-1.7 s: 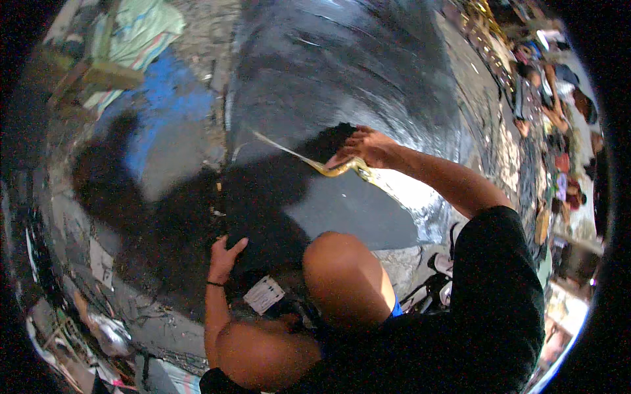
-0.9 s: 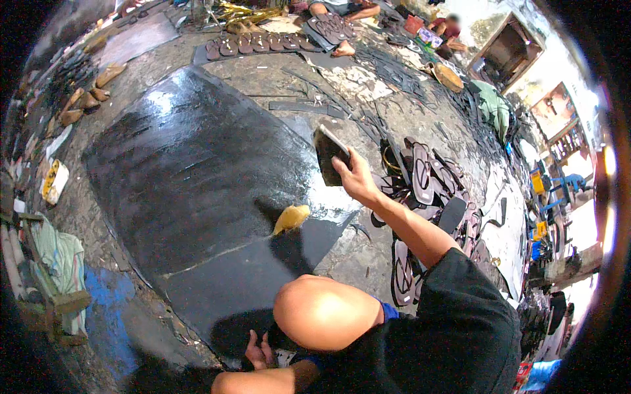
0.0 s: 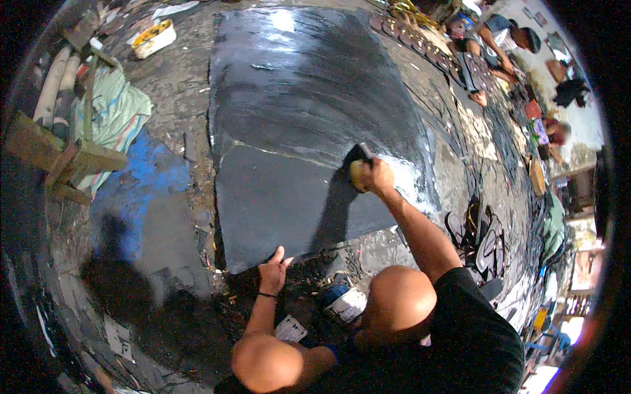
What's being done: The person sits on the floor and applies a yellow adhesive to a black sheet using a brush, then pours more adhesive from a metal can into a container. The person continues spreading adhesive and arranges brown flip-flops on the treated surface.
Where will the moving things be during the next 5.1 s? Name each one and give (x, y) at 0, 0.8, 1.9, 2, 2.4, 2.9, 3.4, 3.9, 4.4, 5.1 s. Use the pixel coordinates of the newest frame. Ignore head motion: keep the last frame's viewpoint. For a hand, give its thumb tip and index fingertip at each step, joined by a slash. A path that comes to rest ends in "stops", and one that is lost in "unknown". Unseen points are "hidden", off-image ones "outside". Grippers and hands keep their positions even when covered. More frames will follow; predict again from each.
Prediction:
dark flat scraper: (364, 156) (230, 226) (423, 188) (418, 197) (319, 170) (244, 282) (324, 209) (329, 187) (273, 317) (290, 256)
left hand: (281, 246)/(282, 242) (300, 258)/(294, 249) (282, 257)/(285, 263) (288, 254)/(291, 260) (296, 254)/(300, 261) (297, 254)/(302, 255) (296, 258)/(297, 261) (293, 255)/(291, 257) (298, 260)/(298, 253) (335, 246)/(329, 240)
right hand: (370, 164)/(374, 162) (253, 202)/(239, 202) (428, 188)/(427, 186) (425, 191)/(427, 190) (321, 181)/(323, 175) (263, 252)/(249, 254) (338, 194)/(321, 203) (335, 207)/(334, 190) (270, 291)/(259, 300) (291, 238)/(282, 252)

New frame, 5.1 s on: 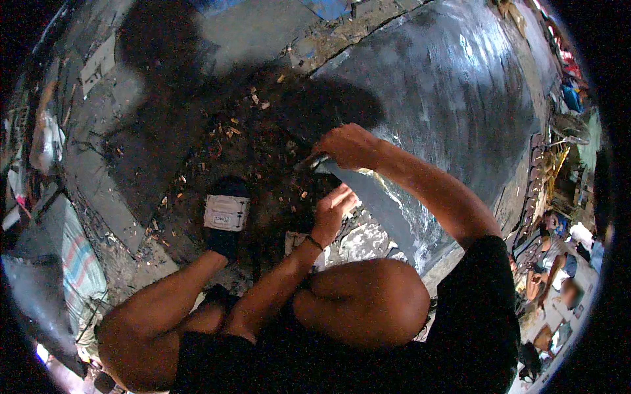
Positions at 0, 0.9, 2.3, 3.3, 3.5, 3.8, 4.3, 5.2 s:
dark flat scraper: (318, 160) (414, 238) (367, 165) (512, 275) (532, 218) (508, 66) (397, 127) (402, 208)
white plastic tub of yellow adhesive: outside outside outside outside outside outside hidden (503, 40)
left hand: (354, 199)/(351, 188) (369, 261)/(373, 254) (272, 202)/(291, 202) (396, 3)/(401, 5) outside outside outside (489, 13)/(485, 27)
right hand: (339, 150)/(316, 149) (426, 247)/(417, 237) (385, 169)/(376, 161) (513, 286)/(513, 281) (535, 226)/(532, 223) (517, 75)/(510, 75) (405, 139)/(400, 146) (389, 215)/(399, 215)

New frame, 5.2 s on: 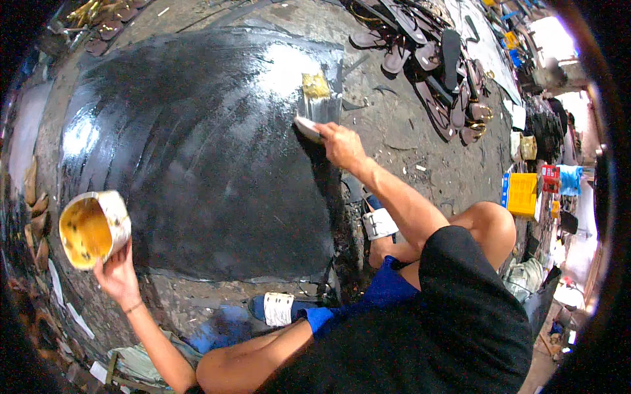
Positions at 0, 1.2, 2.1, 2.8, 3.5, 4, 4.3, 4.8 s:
dark flat scraper: (310, 130) (330, 156) (279, 174) (194, 174) (301, 105) (297, 181) (271, 105) (275, 198)
white plastic tub of yellow adhesive: (95, 230) (188, 155) (183, 158) (186, 169) (139, 182) (140, 168) (136, 244) (183, 298)
left hand: (95, 259)/(101, 236) (184, 182)/(191, 161) (176, 195)/(182, 177) (192, 189)/(199, 172) (132, 216)/(137, 191) (133, 205)/(139, 178) (147, 275)/(145, 251) (203, 319)/(197, 301)
right hand: (326, 139)/(318, 128) (352, 154)/(342, 144) (300, 181)/(286, 167) (237, 168)/(208, 162) (317, 114)/(316, 107) (311, 191)/(307, 183) (272, 99)/(275, 100) (305, 197)/(285, 191)

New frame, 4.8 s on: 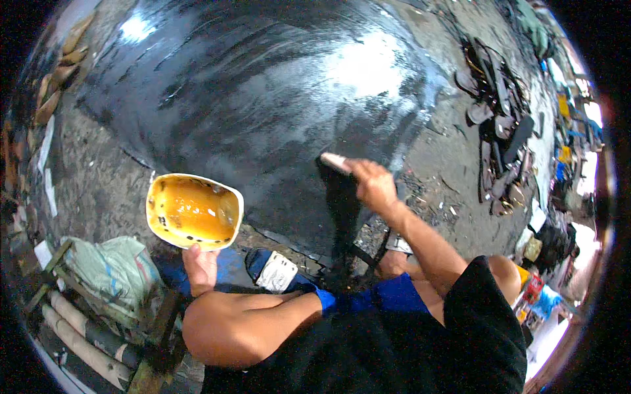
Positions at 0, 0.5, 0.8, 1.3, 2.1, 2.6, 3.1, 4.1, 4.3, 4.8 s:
dark flat scraper: (336, 164) (265, 70) (182, 75) (212, 106) (133, 115) (396, 30) (530, 190) (21, 111) (15, 143) (43, 194)
white plastic tub of yellow adhesive: (194, 211) (184, 225) (201, 242) (190, 202) (187, 169) (77, 271) hidden hidden hidden (34, 293)
left hand: (195, 245)/(196, 222) (193, 261)/(186, 238) (217, 268)/(202, 253) (202, 235)/(194, 222) (193, 201)/(198, 185) (96, 317)/(100, 296) unknown
right hand: (363, 179)/(350, 162) (255, 67)/(258, 66) (186, 75)/(182, 65) (208, 105)/(207, 97) (128, 124)/(87, 130) (448, 20)/(420, 8) (571, 201)/(570, 192) unknown

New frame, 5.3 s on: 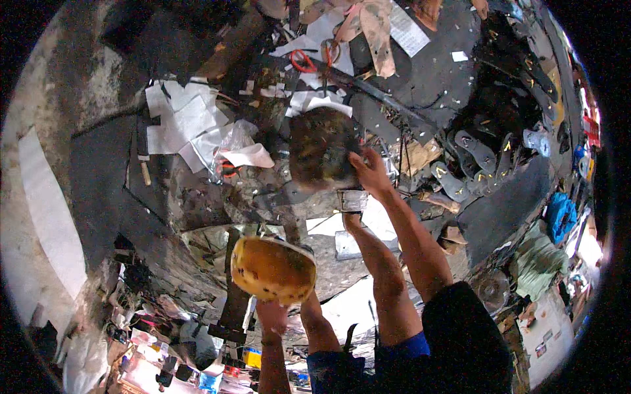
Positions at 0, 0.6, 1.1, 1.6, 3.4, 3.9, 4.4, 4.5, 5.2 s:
dark flat scraper: (337, 158) (472, 194) (372, 50) (362, 50) hidden hidden hidden hidden hidden
white plastic tub of yellow adhesive: (273, 270) (350, 49) hidden hidden hidden hidden hidden hidden hidden
stained brown cover sheet: (317, 148) (456, 167) (338, 35) (339, 44) hidden hidden hidden hidden hidden
left hand: (285, 301)/(272, 287) (338, 65)/(333, 58) (304, 145)/(306, 146) (307, 245)/(308, 246) (471, 348)/(471, 338) (472, 325)/(469, 318) (504, 318)/(501, 311) (482, 326)/(477, 322) (447, 370)/(444, 362)
right hand: (350, 156)/(353, 153) (484, 198)/(486, 180) (390, 42)/(392, 36) (419, 192)/(421, 190) (344, 355)/(348, 352) (371, 357)/(367, 355) (438, 352)/(434, 351) (439, 346)/(435, 345) (467, 318)/(463, 317)

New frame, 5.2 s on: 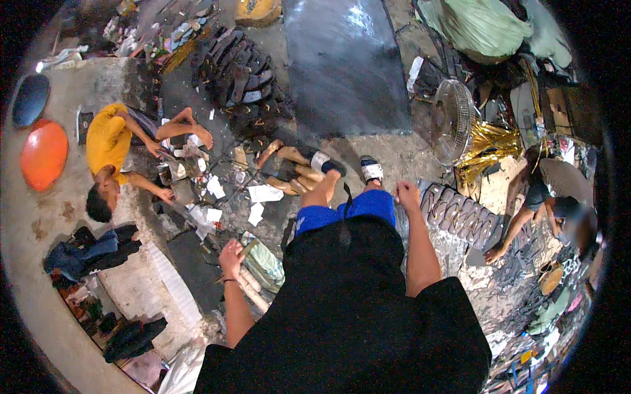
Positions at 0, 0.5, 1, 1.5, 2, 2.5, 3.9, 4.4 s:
metal wire floor fan: (453, 121) (453, 121) (453, 121) (453, 121) (436, 123) (439, 124) (458, 129) (462, 115)
left hand: (231, 245)/(234, 240) (252, 264)/(258, 259) (256, 255)/(261, 250) (258, 203)/(260, 201) (299, 203)/(298, 203) (317, 208)/(316, 209) (331, 219)/(331, 219) (329, 226)/(329, 225)
right hand: (398, 182)/(398, 185) (409, 208)/(407, 213) (393, 186)/(394, 186) (467, 143)/(465, 147) (454, 128)/(453, 128) (455, 131)/(455, 127) (456, 152)/(461, 143) (463, 119)/(465, 118)

